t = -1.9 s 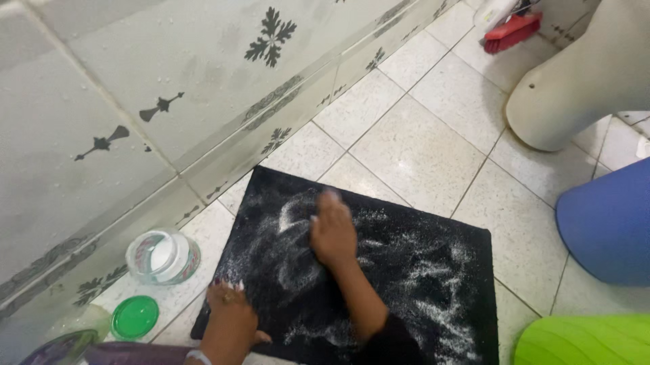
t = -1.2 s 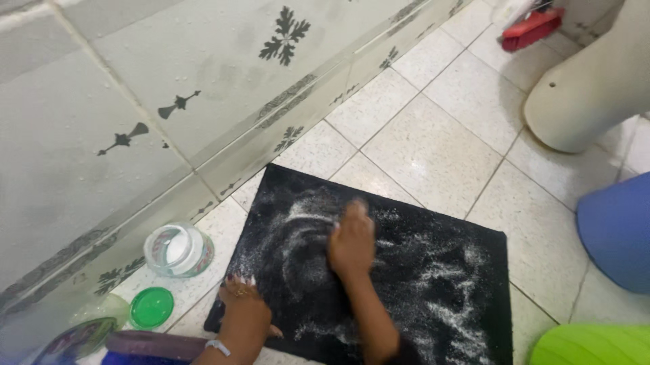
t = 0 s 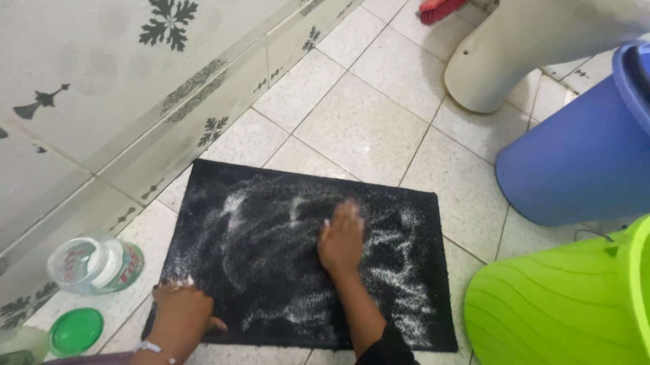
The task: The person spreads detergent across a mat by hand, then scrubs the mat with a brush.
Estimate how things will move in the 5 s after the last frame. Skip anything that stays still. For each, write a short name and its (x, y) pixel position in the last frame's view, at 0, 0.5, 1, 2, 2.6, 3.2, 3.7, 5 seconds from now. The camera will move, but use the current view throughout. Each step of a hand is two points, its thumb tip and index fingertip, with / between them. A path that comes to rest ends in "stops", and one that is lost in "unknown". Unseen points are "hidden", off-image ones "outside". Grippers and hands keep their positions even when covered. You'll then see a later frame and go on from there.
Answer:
left hand: (225, 332)/(198, 315) (230, 336)/(203, 308) (224, 323)/(202, 312) (338, 261)/(310, 225) (337, 274)/(332, 241) (358, 339)/(352, 265) (377, 271)/(385, 238) (345, 247)/(346, 213)
right hand: (328, 219)/(346, 199) (414, 218)/(436, 208) (390, 228)/(416, 221) (362, 266)/(378, 241) (388, 279)/(386, 250) (391, 303)/(420, 292) (353, 327)/(377, 304) (356, 282)/(379, 253)

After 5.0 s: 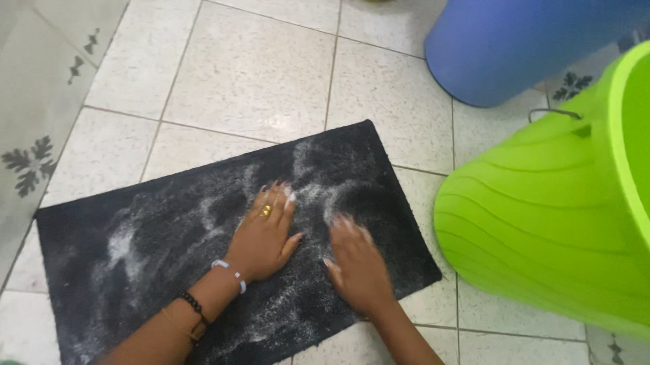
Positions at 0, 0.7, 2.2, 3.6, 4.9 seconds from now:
left hand: (301, 233)/(288, 194) (240, 310)/(187, 265) outside/(118, 359) outside/(139, 348) outside/(190, 362)
right hand: (328, 261)/(340, 220) (317, 261)/(341, 216) outside outside (169, 282)/(161, 245)

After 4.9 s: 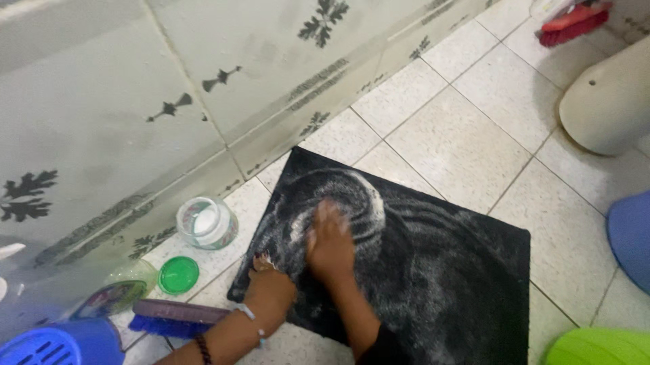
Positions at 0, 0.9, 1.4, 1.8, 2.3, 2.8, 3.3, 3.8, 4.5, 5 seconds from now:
left hand: (281, 298)/(279, 294) (275, 299)/(271, 280) (282, 311)/(273, 268) (281, 305)/(275, 287) (280, 307)/(271, 289) (274, 297)/(270, 293) (282, 308)/(275, 280) (285, 312)/(273, 274) (281, 314)/(271, 294) (286, 310)/(273, 281)
right hand: (313, 230)/(324, 205) (347, 249)/(369, 229) (419, 215)/(447, 206) (324, 239)/(331, 214) (454, 225)/(449, 215) (351, 213)/(335, 211) (281, 258)/(287, 229) (397, 241)/(407, 223) (336, 280)/(345, 254) (427, 233)/(412, 224)

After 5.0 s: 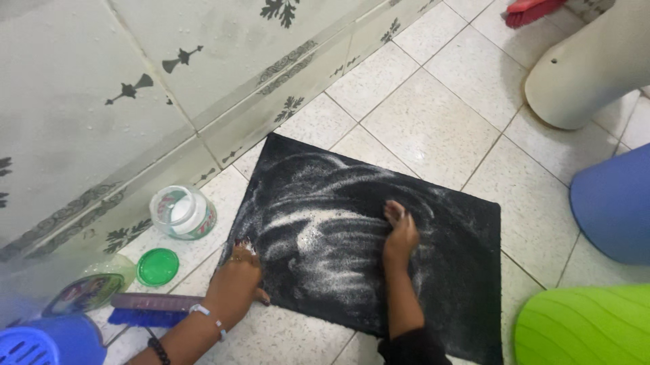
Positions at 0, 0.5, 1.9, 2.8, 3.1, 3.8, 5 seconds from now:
purple scrub brush with blue bristles: (157, 308) (157, 308) (157, 308) (157, 308) (157, 308) (274, 283) (303, 250)
left hand: (266, 296)/(252, 268) (261, 300)/(249, 269) (264, 297)/(249, 265) (260, 291)/(255, 274) (249, 327)/(248, 266) (255, 253)/(258, 234) (267, 294)/(243, 246)
right hand: (405, 214)/(391, 206) (310, 213)/(290, 218) (447, 233)/(471, 224) (396, 239)/(423, 229) (294, 267)/(315, 231) (286, 269)/(274, 250) (310, 233)/(313, 214)

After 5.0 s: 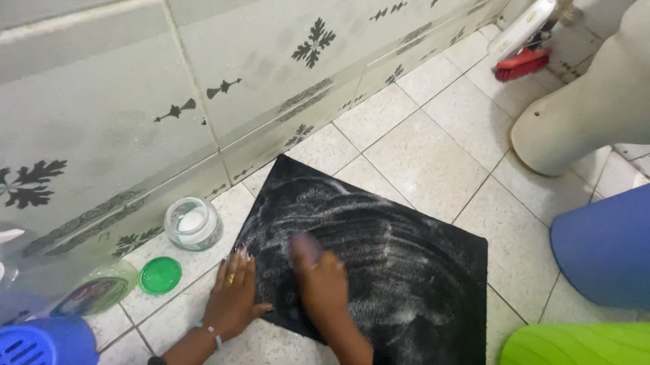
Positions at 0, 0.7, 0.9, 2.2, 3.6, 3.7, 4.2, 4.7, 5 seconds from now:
purple scrub brush with blue bristles: (310, 264) (385, 247) (386, 248) (398, 247) (423, 283) (423, 283) (423, 283) (423, 283) (417, 275)
left hand: (268, 306)/(249, 257) (267, 302)/(250, 251) (273, 291)/(265, 242) (366, 199)/(358, 207) outside outside outside outside (463, 269)/(461, 262)
right hand: (317, 248)/(320, 230) (367, 242)/(385, 220) (363, 241)/(385, 218) (367, 223)/(375, 220) (418, 201)/(428, 204) (429, 198)/(431, 205) (458, 201)/(441, 201) (361, 227)/(332, 209) (351, 208)/(355, 183)

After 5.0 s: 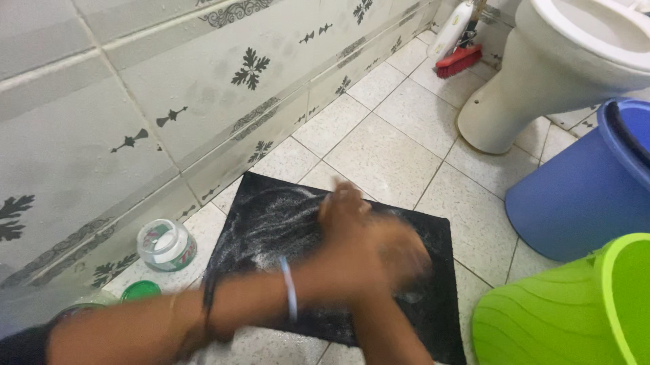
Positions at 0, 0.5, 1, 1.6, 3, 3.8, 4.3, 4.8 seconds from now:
purple scrub brush with blue bristles: (344, 240) (336, 232) (203, 198) (193, 158) (203, 155) (263, 170) (218, 161) (176, 188)
left hand: (404, 238)/(405, 234) (272, 180)/(265, 167) (275, 286)/(257, 238) (279, 286)/(245, 234) (276, 287)/(243, 232) (274, 289)/(243, 241) (264, 302)/(234, 261) (266, 309)/(229, 261)
right hand: (320, 209)/(318, 185) (341, 245)/(363, 225) (269, 245)/(265, 216) (268, 210)/(243, 190) (282, 204)/(275, 181) (313, 207)/(311, 185) (283, 216)/(264, 203) (259, 213)/(254, 194)

